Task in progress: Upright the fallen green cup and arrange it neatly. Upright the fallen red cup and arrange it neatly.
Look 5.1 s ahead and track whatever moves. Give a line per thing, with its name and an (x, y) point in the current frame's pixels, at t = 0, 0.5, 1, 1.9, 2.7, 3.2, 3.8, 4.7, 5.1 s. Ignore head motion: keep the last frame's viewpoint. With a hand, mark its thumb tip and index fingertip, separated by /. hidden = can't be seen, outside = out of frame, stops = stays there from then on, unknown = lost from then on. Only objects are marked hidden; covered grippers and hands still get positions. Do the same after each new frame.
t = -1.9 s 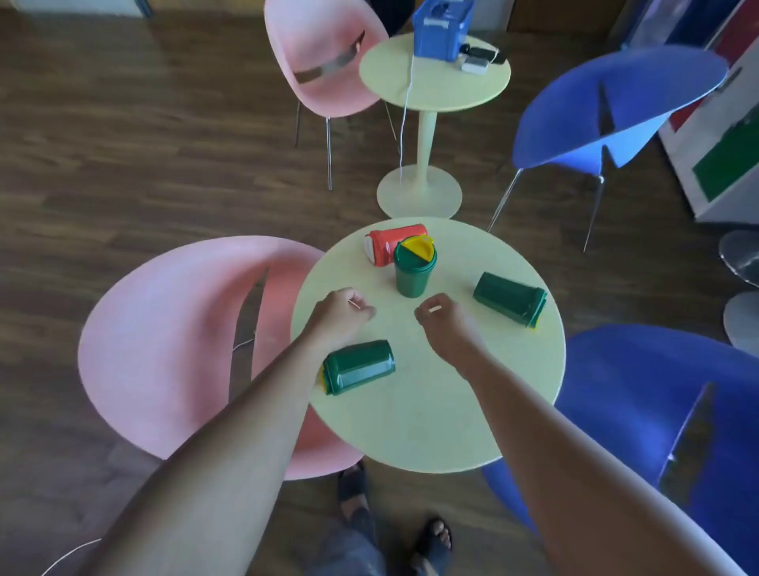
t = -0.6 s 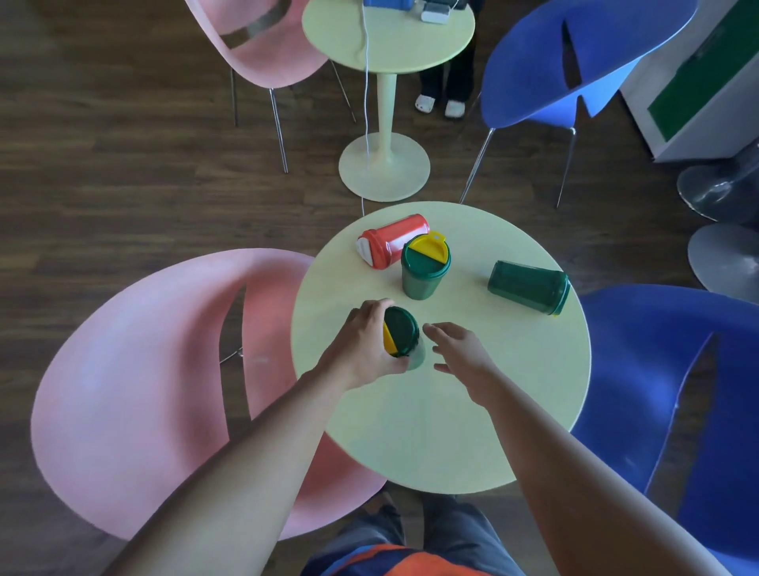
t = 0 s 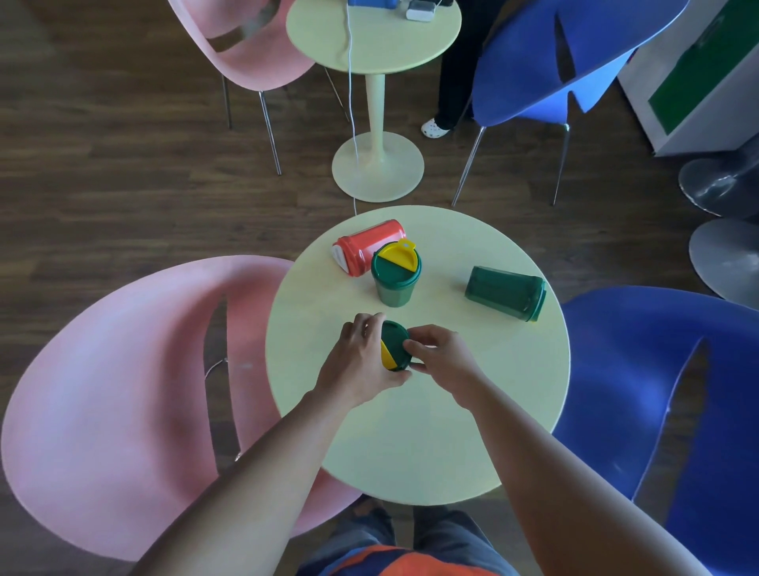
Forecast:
green cup with yellow lid flap: (506, 293) (506, 293) (516, 296) (486, 339) (444, 365) stops
red cup with white lid flap: (369, 246) (369, 246) (369, 246) (369, 246) (369, 246) (369, 246) (369, 246) (371, 243) (391, 187)
left hand: (409, 374)/(383, 316) (473, 295)/(462, 267) (505, 315)/(518, 270) (468, 352)/(464, 306) (388, 357)/(375, 330) (385, 359)/(374, 334) (384, 335)/(368, 323) (373, 270)/(348, 232) (388, 212)/(364, 157)
right hand: (408, 343)/(406, 338) (511, 298)/(504, 297) (556, 314)/(550, 314) (498, 337)/(501, 331) (449, 362)/(463, 360) (452, 362)/(462, 354) (457, 340)/(462, 345) (403, 225)/(400, 234) (427, 175)/(422, 190)

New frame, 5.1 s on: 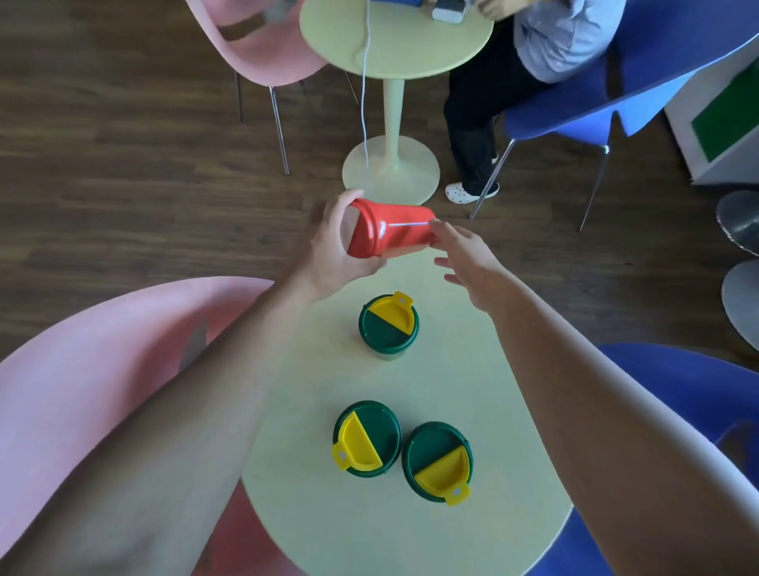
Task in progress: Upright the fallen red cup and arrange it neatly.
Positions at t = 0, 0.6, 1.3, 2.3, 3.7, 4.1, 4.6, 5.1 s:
green cup with yellow lid flap: (368, 438) (368, 438) (368, 438) (368, 438) (368, 438) (366, 442) (368, 448) (367, 454)
green cup with yellow lid flap: (438, 461) (438, 461) (438, 461) (438, 461) (438, 461) (437, 468) (438, 479) (439, 492)
red cup with white lid flap: (389, 228) (480, 355) (448, 382) (446, 381) (447, 375) stops
green cup with yellow lid flap: (389, 327) (389, 327) (389, 327) (387, 335) (391, 374) (391, 383) stops
left hand: (382, 262)/(358, 193) (469, 400)/(507, 316) (430, 391)/(484, 330) (398, 331)/(383, 305) (398, 370)/(368, 331) (373, 437)/(355, 417) (373, 441)/(360, 424) (375, 394)/(361, 345)
right hand: (433, 220)/(427, 234) (508, 351)/(501, 347) (469, 394)/(478, 391) (467, 383)/(474, 366) (470, 396)/(486, 377) (454, 457)/(461, 434) (452, 468)/(459, 448) (501, 449)/(507, 431)

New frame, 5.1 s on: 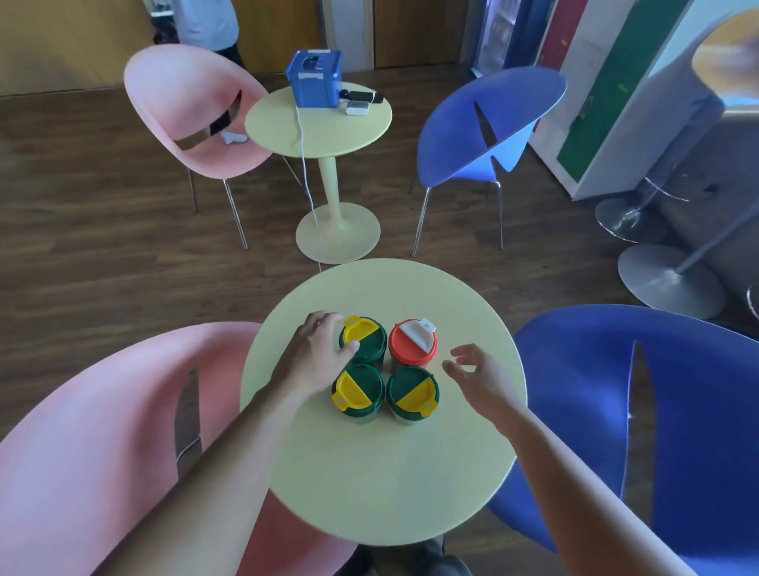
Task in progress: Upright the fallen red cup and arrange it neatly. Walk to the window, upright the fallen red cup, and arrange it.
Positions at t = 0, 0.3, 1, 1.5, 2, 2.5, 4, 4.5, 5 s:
left hand: (356, 339)/(340, 314) (400, 323)/(394, 295) outside outside outside unknown
right hand: (448, 358)/(452, 351) (477, 345)/(482, 337) outside outside unknown

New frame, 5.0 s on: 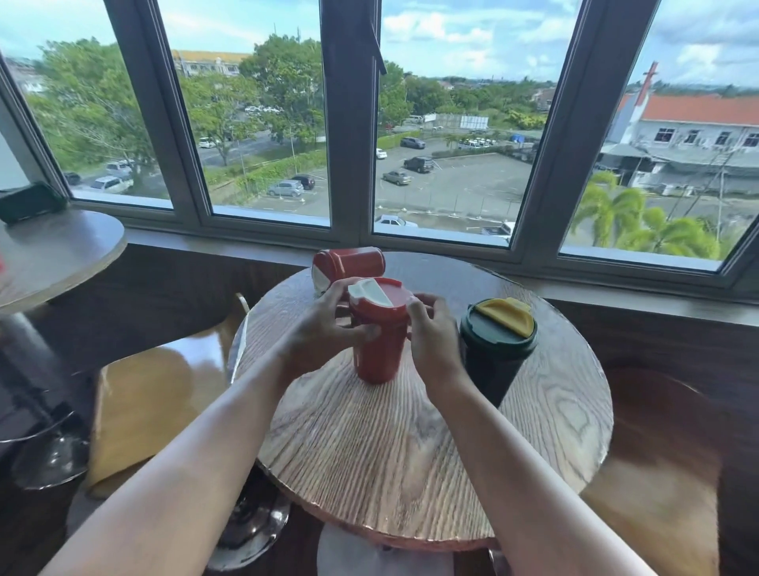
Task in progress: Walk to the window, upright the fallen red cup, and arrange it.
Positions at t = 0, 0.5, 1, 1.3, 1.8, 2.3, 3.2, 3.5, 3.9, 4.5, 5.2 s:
red cup with white lid flap: (349, 266) (349, 266) (355, 263) (350, 269) (355, 270) (384, 262) (413, 296) (412, 296) (410, 296) (412, 296) (418, 275)
left hand: (380, 336)/(370, 288) (373, 332)/(365, 281) (349, 263)/(336, 248) (355, 281)/(325, 247) (359, 279)/(338, 246) (409, 234)/(390, 219) (413, 260)/(401, 265) (416, 251)/(415, 253) (409, 257)/(412, 258) (414, 255)/(414, 263) (400, 253)/(396, 240)
right hand: (410, 300)/(407, 297) (406, 261)/(406, 260) (435, 190)/(426, 206) (441, 223)/(437, 232) (399, 259)/(389, 261) (425, 251)/(420, 256) (433, 259)/(426, 267) (435, 258)/(437, 267) (431, 260)/(426, 267) (431, 264)/(428, 274) (525, 341)/(494, 300)

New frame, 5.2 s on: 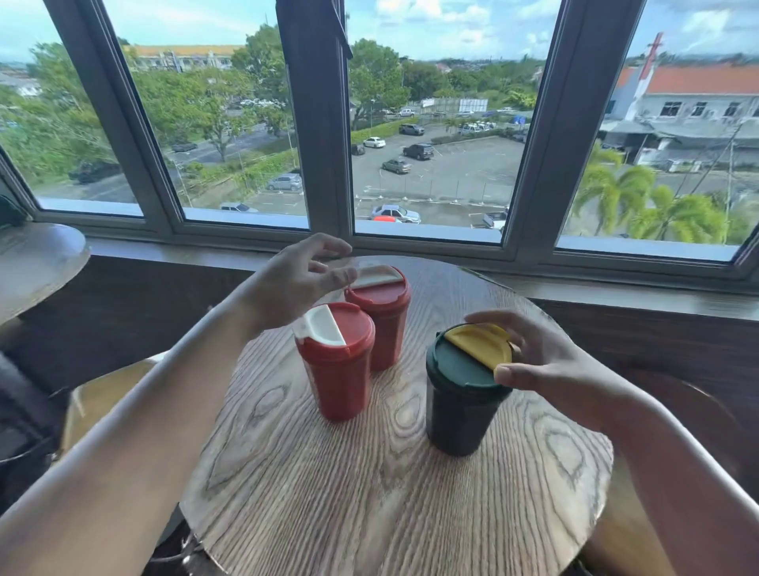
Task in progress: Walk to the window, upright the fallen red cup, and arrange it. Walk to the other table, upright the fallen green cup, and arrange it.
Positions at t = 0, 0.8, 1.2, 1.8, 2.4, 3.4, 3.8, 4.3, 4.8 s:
red cup with white lid flap: (337, 361) (338, 361) (345, 364) (361, 364) (359, 366) (356, 366) (356, 366) (356, 366) hidden
green cup with yellow lid flap: (466, 387) (426, 364) (431, 355) (435, 351) (431, 351) (429, 370) (429, 370) (429, 370) hidden
left hand: (354, 273)/(352, 255) (332, 376)/(330, 307) (351, 376)/(333, 310) (373, 373)/(348, 310) (369, 372)/(339, 304) (353, 318)/(342, 274) (267, 290)/(272, 269) outside outside
right hand: (495, 387)/(465, 326) (390, 371)/(434, 314) (401, 357)/(443, 305) (414, 354)/(450, 300) (402, 351)/(451, 301) (439, 311)/(458, 290) (354, 288)/(364, 284) outside outside

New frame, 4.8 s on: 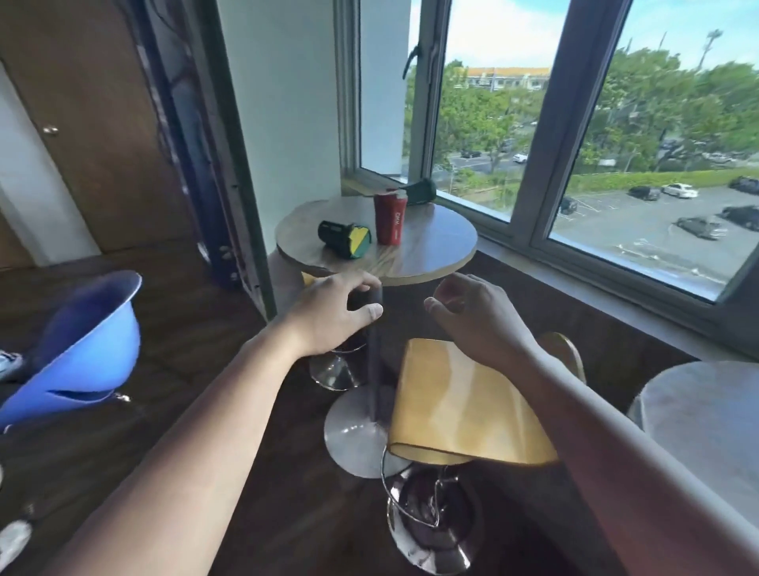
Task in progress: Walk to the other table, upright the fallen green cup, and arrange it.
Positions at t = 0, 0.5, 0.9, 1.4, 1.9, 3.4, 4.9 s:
green cup with yellow lid flap: (344, 239) (344, 239) (350, 246) (358, 245) (354, 210) stops
left hand: (377, 304)/(380, 282) (348, 245)/(347, 223) (342, 245)/(349, 213) (341, 238)/(354, 214) (342, 200)/(344, 189) (373, 154)/(377, 153) (388, 191)/(400, 179)
right hand: (426, 298)/(433, 304) (382, 242)/(385, 242) (364, 244)/(374, 234) (340, 233)/(356, 225) (339, 191)/(348, 184) (388, 144)/(390, 150) (412, 159)/(413, 171)

